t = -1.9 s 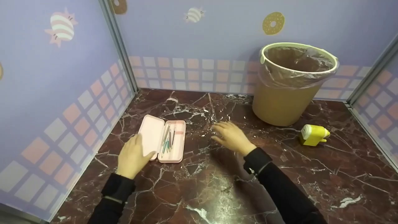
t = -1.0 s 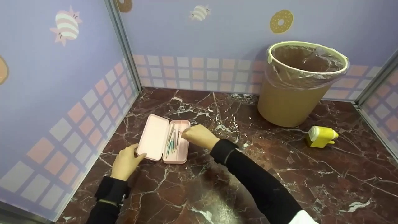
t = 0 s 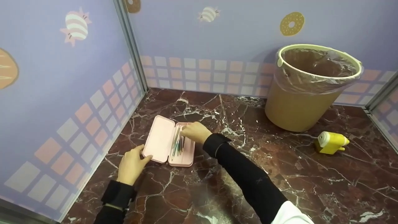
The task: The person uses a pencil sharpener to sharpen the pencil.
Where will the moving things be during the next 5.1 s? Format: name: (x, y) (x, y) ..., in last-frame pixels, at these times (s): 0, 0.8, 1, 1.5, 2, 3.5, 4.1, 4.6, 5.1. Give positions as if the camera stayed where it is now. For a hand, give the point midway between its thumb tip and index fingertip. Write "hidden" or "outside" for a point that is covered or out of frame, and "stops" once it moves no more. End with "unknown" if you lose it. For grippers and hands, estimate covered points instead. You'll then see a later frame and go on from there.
dark blue patterned pencil: (183, 142) (183, 142) (183, 142) hidden hidden (180, 143) (192, 135) (220, 135) (247, 139)
right hand: (185, 132) (182, 134) (181, 134) (179, 135) (176, 139) (182, 136) (195, 131) (214, 134) (244, 138)

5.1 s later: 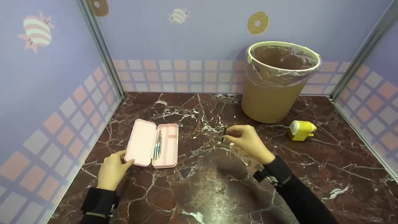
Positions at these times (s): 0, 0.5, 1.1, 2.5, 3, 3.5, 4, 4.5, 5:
dark blue patterned pencil: (224, 133) (239, 133) (242, 131) (236, 136) (230, 133) (233, 137) (233, 137) (232, 137) (235, 140)
left hand: (128, 154) (129, 153) (189, 142) (228, 142) (210, 134) (213, 135) (213, 134) (219, 135) (221, 137)
right hand: (221, 133) (236, 134) (238, 133) (234, 137) (238, 137) (238, 137) (240, 136) (241, 137) (242, 139)

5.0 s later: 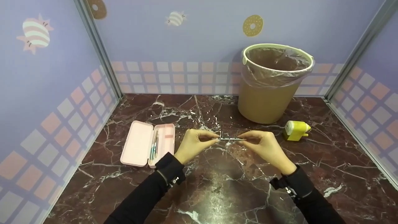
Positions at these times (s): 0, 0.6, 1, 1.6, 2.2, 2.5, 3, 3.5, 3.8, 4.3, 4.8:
dark blue patterned pencil: (230, 139) (230, 142) (231, 144) (230, 145) (225, 145) (222, 145) (220, 149) (221, 152) stops
yellow hand-crank pencil sharpener: (296, 130) (296, 130) (296, 130) (296, 130) (295, 131) (278, 136) (251, 152) (242, 156) stops
left hand: (216, 137) (216, 140) (217, 141) (215, 141) (211, 142) (209, 143) (207, 146) (208, 149) (208, 149) stops
right hand: (237, 139) (274, 126) (295, 124) (296, 125) (295, 128) (279, 134) (253, 149) (245, 154) stops

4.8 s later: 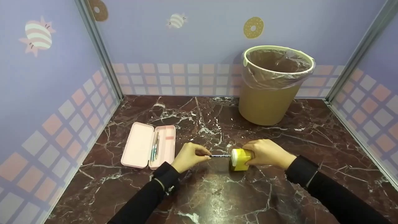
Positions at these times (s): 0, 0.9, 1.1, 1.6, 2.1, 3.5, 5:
yellow hand-crank pencil sharpener: (241, 159) (241, 158) (241, 158) (241, 158) (242, 158) (239, 157) (233, 158)
left hand: (208, 154) (211, 154) (211, 153) (212, 154) (212, 153) (220, 152) (227, 160)

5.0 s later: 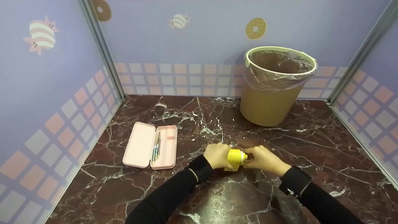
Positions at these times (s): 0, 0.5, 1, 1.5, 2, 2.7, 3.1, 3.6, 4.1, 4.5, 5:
right hand: (241, 160) (242, 164) (242, 166) (242, 168) (244, 168) (249, 159) (248, 149) (246, 144) (245, 147) (244, 152) (243, 165)

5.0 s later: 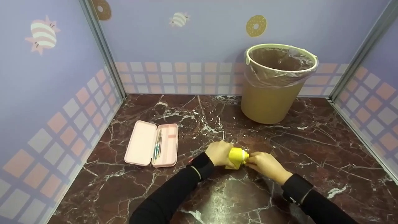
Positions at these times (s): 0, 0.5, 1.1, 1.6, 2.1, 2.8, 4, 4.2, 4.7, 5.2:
right hand: (244, 162) (244, 167) (246, 167) (249, 164) (250, 159) (250, 156) (247, 142) (247, 143) (245, 147) (245, 152)

